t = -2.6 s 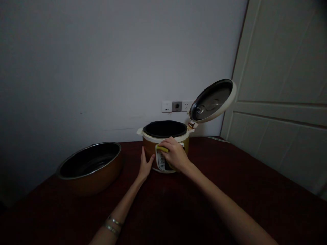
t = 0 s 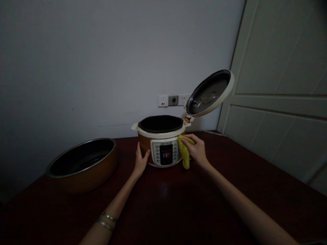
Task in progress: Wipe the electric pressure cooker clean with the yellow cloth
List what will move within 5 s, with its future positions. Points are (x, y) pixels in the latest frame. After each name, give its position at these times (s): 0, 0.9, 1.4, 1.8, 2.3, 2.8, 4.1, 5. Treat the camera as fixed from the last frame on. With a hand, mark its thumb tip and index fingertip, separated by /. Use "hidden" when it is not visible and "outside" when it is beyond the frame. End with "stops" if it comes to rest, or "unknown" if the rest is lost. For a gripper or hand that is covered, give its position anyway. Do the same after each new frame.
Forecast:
yellow cloth: (184, 150) (185, 170) (189, 174) (176, 174) (144, 138) (159, 159) (154, 174) (157, 171)
left hand: (149, 150)/(139, 142) (149, 150)/(139, 142) (129, 145)/(129, 143) (178, 173)/(176, 166) (143, 144)/(142, 136) (155, 163)/(158, 156) (153, 176)/(157, 175) (153, 175)/(159, 170)
right hand: (183, 139)/(183, 138) (181, 157)/(182, 157) (183, 158)/(183, 155) (173, 158)/(173, 149) (191, 154)/(189, 151) (190, 157)/(188, 157) (189, 161)/(187, 159) (188, 161)/(186, 160)

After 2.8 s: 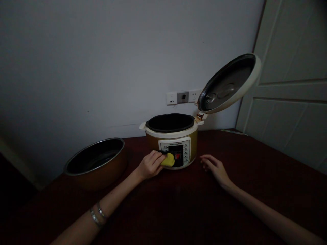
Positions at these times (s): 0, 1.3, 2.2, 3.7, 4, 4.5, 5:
yellow cloth: (168, 160) (163, 177) (166, 173) (165, 173) (162, 172) (160, 183) (171, 156)
left hand: (164, 164)/(167, 157) (162, 178)/(166, 177) (162, 177)/(168, 172) (162, 176)/(168, 171) (159, 175)/(165, 171) (157, 187)/(164, 184) (164, 158)/(171, 154)

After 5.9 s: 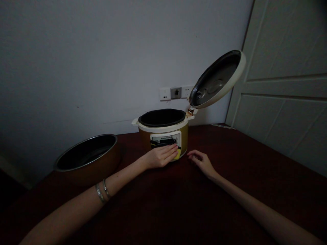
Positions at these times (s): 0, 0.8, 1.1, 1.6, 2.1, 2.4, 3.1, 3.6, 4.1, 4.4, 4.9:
yellow cloth: (177, 152) (184, 143) (180, 155) (186, 139) (176, 161) (168, 137) (164, 169) (182, 137) (183, 148) (181, 159) (179, 173)
left hand: (171, 158)/(178, 153) (181, 149)/(186, 143) (182, 166)/(185, 162) (181, 143)/(187, 137) (171, 166)/(178, 162) (160, 144)/(169, 138) (158, 173)/(165, 168) (177, 143)/(184, 137) (179, 154)/(184, 148) (176, 164)/(182, 160) (174, 180)/(182, 173)

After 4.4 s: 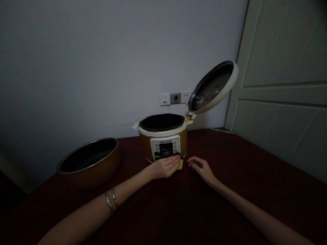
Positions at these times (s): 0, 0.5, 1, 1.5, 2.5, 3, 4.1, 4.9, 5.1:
yellow cloth: (179, 163) (178, 177) (177, 160) (182, 161) (191, 135) (187, 140) stops
left hand: (175, 167)/(180, 163) (173, 183)/(181, 176) (177, 154)/(180, 151) (179, 152)/(181, 144) (154, 139)/(158, 136) (156, 139)/(158, 133) (157, 140)/(159, 133) stops
right hand: (190, 165)/(188, 163) (191, 165)/(187, 163) (192, 153)/(184, 152) (188, 157)/(187, 152) (192, 129)/(194, 127) (188, 139)/(188, 132) stops

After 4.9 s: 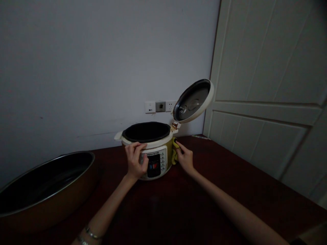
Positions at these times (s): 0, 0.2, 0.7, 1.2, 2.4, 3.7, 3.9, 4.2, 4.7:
yellow cloth: (175, 150) (175, 148) (175, 147) (175, 148) (176, 146) (175, 147) (176, 144) (174, 150) (172, 151)
left hand: (146, 155)/(146, 146) (146, 155)/(147, 146) (145, 154)/(147, 145) (148, 162)/(156, 152) (151, 161)/(157, 149) stops
right hand: (177, 149)/(175, 142) (178, 149)/(176, 141) (178, 148)/(176, 141) (178, 150)/(176, 142) (178, 146)/(174, 139) (177, 148)/(174, 140) (175, 144)/(176, 138) (174, 151)/(175, 144) (173, 154)/(173, 146)

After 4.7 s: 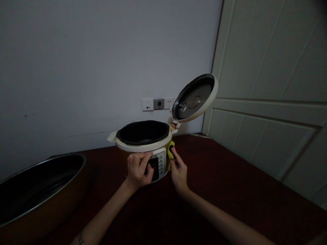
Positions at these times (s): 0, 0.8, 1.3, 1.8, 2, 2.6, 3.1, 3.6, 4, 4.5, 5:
yellow cloth: (171, 152) (169, 152) (168, 152) (169, 154) (168, 165) (171, 151) (172, 164) (172, 170) (173, 162) (173, 152) (172, 153)
right hand: (172, 157)/(171, 147) (170, 160)/(170, 149) (169, 161)/(168, 149) (170, 161)/(170, 150) (170, 165)/(170, 155) (173, 154)/(172, 144) (174, 155)/(174, 149) (173, 160)/(171, 161) (174, 154)/(172, 154) (175, 146)/(170, 144) (175, 144)/(170, 138)

